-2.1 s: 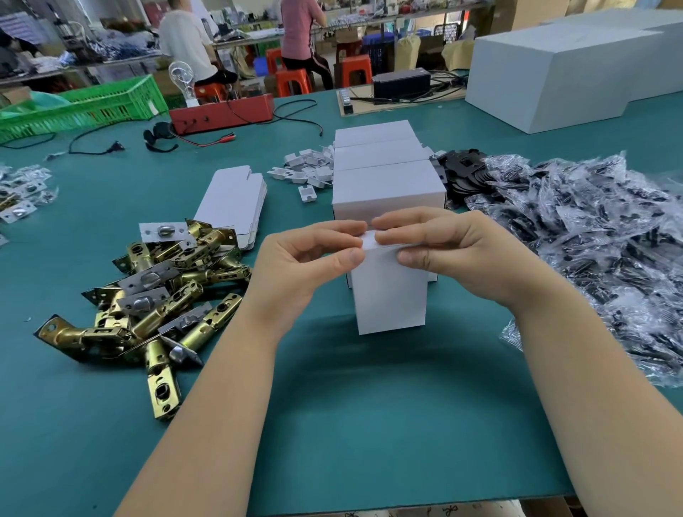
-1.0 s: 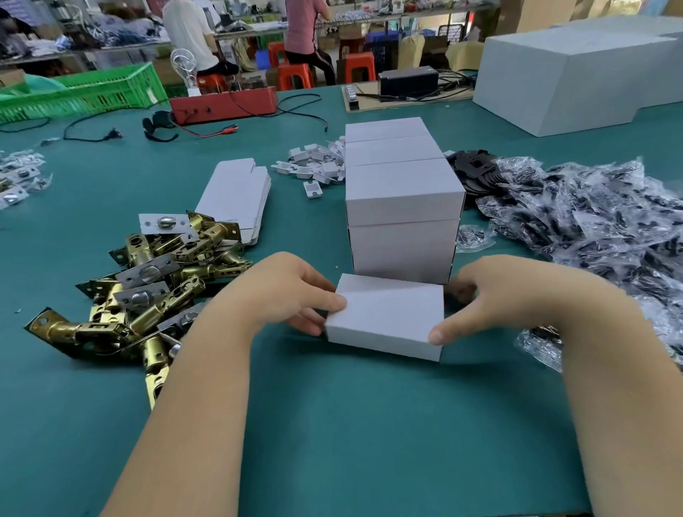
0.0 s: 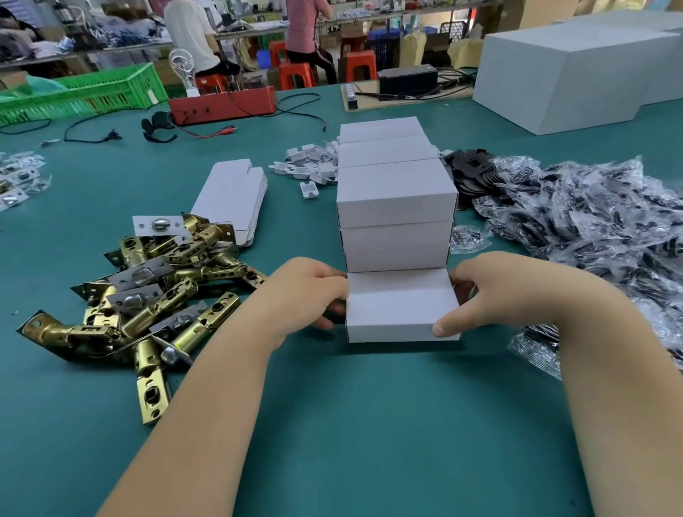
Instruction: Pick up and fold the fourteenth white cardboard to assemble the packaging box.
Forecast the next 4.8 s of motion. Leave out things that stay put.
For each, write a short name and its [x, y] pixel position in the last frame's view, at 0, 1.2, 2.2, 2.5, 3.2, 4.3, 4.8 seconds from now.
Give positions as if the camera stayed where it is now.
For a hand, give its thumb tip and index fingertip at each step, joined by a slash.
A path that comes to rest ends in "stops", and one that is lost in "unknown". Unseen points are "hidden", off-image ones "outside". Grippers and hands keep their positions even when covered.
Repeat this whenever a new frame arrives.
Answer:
white folding cardboard box: [229, 197] [261, 138] [337, 350] [372, 321] [388, 272] [390, 287] [385, 292]
left hand: [342, 292]/[369, 296] [236, 164]/[242, 160] [367, 299]/[418, 298] [371, 299]/[402, 291] [348, 249]/[326, 308] [251, 285]/[235, 254] [212, 229]/[187, 216]
right hand: [429, 333]/[446, 313] [468, 184]/[446, 196] [377, 265]/[381, 265] [393, 250]/[410, 234] [424, 223]/[430, 272] [406, 233]/[399, 257] [402, 242]/[401, 272]

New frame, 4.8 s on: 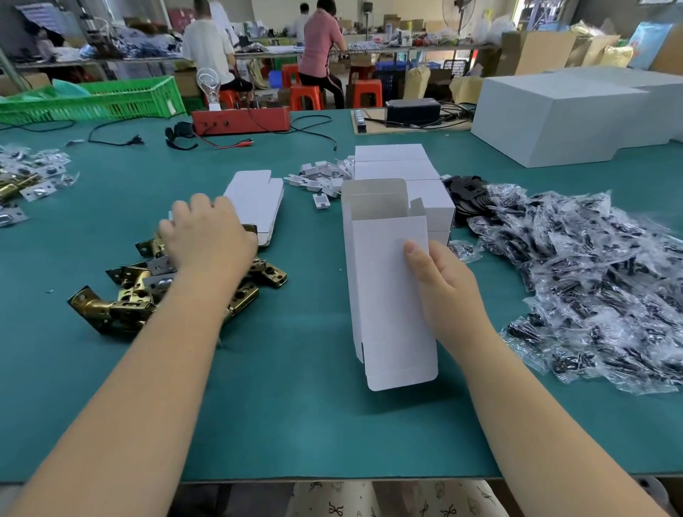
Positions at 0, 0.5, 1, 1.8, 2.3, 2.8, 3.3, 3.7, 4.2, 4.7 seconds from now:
white folding cardboard box: [391, 288] [390, 286] [393, 301] [392, 328] [409, 349] [404, 342] [406, 349] [412, 345] [409, 342] [402, 346]
left hand: [240, 228]/[219, 215] [289, 202]/[275, 191] [345, 223]/[375, 232] [356, 246]/[356, 216] [373, 242]/[406, 241] [372, 267]/[392, 249] [362, 271]/[383, 253] [365, 262]/[395, 250] [377, 256]/[402, 245] [362, 264]/[387, 252]
right hand: [409, 243]/[405, 272] [416, 246]/[407, 271] [401, 249]/[404, 214] [388, 253]/[388, 252] [389, 276]/[398, 261] [376, 272]/[404, 263] [381, 280]/[394, 273] [388, 271]/[399, 263] [388, 262]/[382, 230] [381, 274]/[379, 237]

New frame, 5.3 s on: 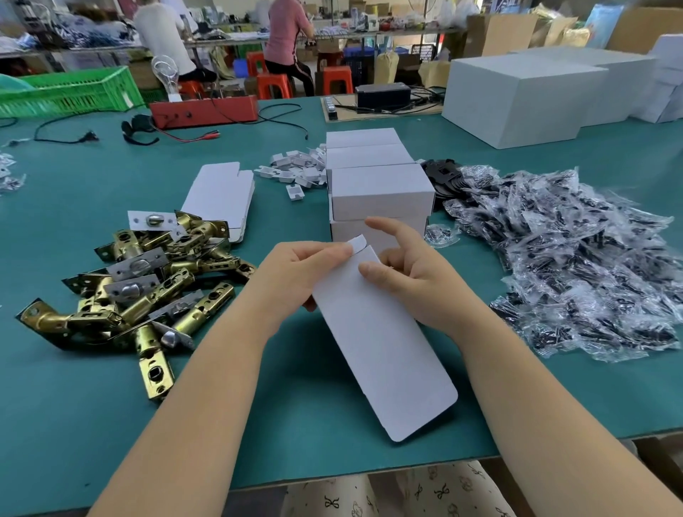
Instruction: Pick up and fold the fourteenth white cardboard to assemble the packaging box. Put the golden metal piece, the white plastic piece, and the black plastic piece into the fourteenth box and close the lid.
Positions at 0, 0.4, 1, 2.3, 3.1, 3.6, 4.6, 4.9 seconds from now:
white folding cardboard box: [384, 338] [395, 331] [416, 268] [398, 298] [399, 291] [397, 302] [397, 293] [401, 297]
golden metal latch: [198, 237] [198, 237] [198, 237] hidden [328, 160] [426, 211] hidden hidden
left hand: [351, 246]/[364, 261] [356, 263]/[381, 237] [367, 267]/[367, 231] [220, 255]/[227, 245] [293, 105]/[299, 88] [413, 176]/[424, 156] [362, 250]/[367, 228] [396, 269]/[361, 241]
right hand: [359, 265]/[362, 216] [368, 257]/[357, 230] [419, 212]/[399, 237] [418, 234]/[407, 233] [440, 214]/[421, 251] [450, 218]/[415, 246] [438, 243]/[434, 196] [439, 246]/[401, 220]

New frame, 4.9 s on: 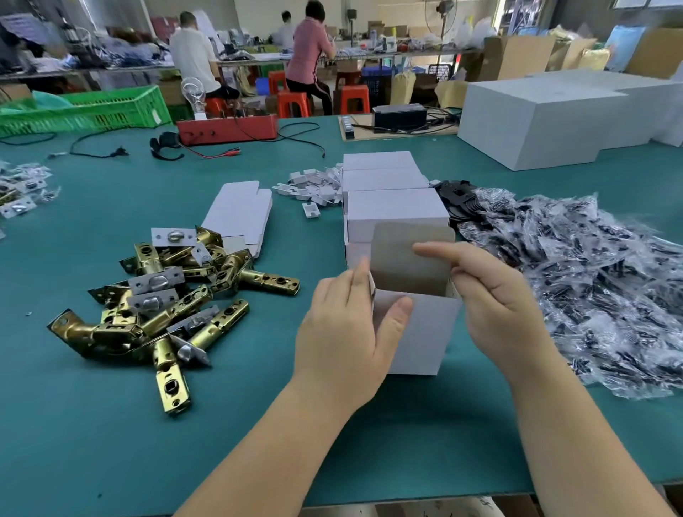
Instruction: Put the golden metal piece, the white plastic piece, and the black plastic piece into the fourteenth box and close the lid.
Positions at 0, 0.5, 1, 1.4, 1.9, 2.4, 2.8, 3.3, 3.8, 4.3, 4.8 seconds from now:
small white plastic piece: [312, 210] [312, 210] [312, 210] [312, 210] [338, 227] [368, 246] [393, 262] [381, 266] hidden hidden hidden
left hand: [409, 295]/[375, 264] [362, 285]/[370, 316] [364, 281]/[387, 265] [320, 234]/[339, 235] [322, 224]/[318, 208] [317, 212]/[315, 193] [397, 265]/[408, 232] [387, 262]/[397, 235] [409, 311]/[403, 312] [403, 298]/[393, 308] [404, 297]/[394, 307]
right hand: [452, 272]/[415, 246] [413, 296]/[415, 244] [413, 299]/[406, 275] [412, 299]/[419, 289] [406, 300]/[411, 278] [406, 290]/[409, 277] [410, 291]/[413, 282] [410, 291]/[412, 280] [480, 198]/[467, 196] [431, 236]/[424, 232] [446, 231]/[447, 236]

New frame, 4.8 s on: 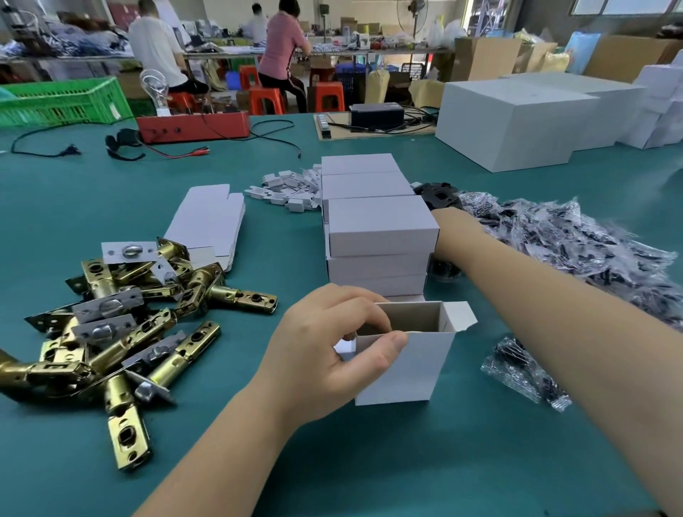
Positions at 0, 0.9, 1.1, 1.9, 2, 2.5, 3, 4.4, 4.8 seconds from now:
white folding cardboard box: [401, 355] [401, 354] [399, 357] [390, 387] [400, 377] [401, 375] [422, 371] [402, 359] [399, 372]
black plastic plate: hidden [469, 176] [403, 282] [403, 306] [402, 298] hidden hidden hidden hidden
left hand: [396, 324]/[385, 332] [375, 300]/[393, 327] [377, 299]/[403, 308] [387, 302]/[381, 322] [384, 297]/[372, 306] [392, 308]/[367, 323] [394, 344]/[375, 360] [381, 364]/[401, 303] [375, 388]/[395, 307]
right hand: [431, 237]/[432, 242] [491, 157]/[481, 167] [410, 259]/[409, 271] [387, 286]/[393, 303] [389, 284]/[395, 303] [462, 248]/[446, 248] [452, 253]/[439, 241] [411, 351]/[445, 294] [407, 376]/[459, 323]

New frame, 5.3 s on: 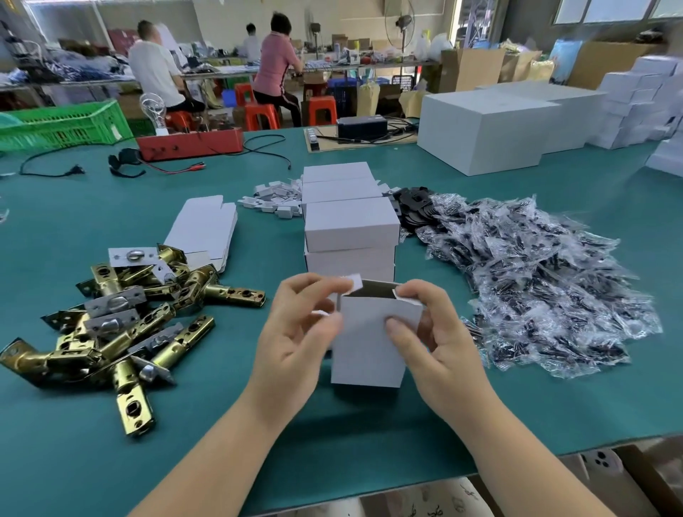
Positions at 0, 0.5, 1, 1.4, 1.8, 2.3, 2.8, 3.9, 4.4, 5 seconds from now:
white folding cardboard box: [372, 337] [372, 335] [372, 351] [371, 344] [368, 339] [361, 333] [341, 324] [356, 299] stops
left hand: [341, 312]/[357, 284] [335, 296]/[360, 260] [368, 315]/[374, 301] [356, 286]/[364, 286] [350, 277]/[362, 276] [352, 331]/[352, 283] [318, 298]/[316, 284] [335, 285]/[316, 249] [331, 286]/[314, 255] [324, 307]/[318, 286]
right hand: [384, 323]/[387, 298] [396, 289]/[398, 240] [384, 320]/[377, 295] [380, 295]/[371, 285] [375, 284]/[367, 277] [355, 342]/[383, 254] [355, 371]/[360, 304] [409, 271]/[382, 261] [405, 269]/[387, 243] [381, 296]/[380, 290]

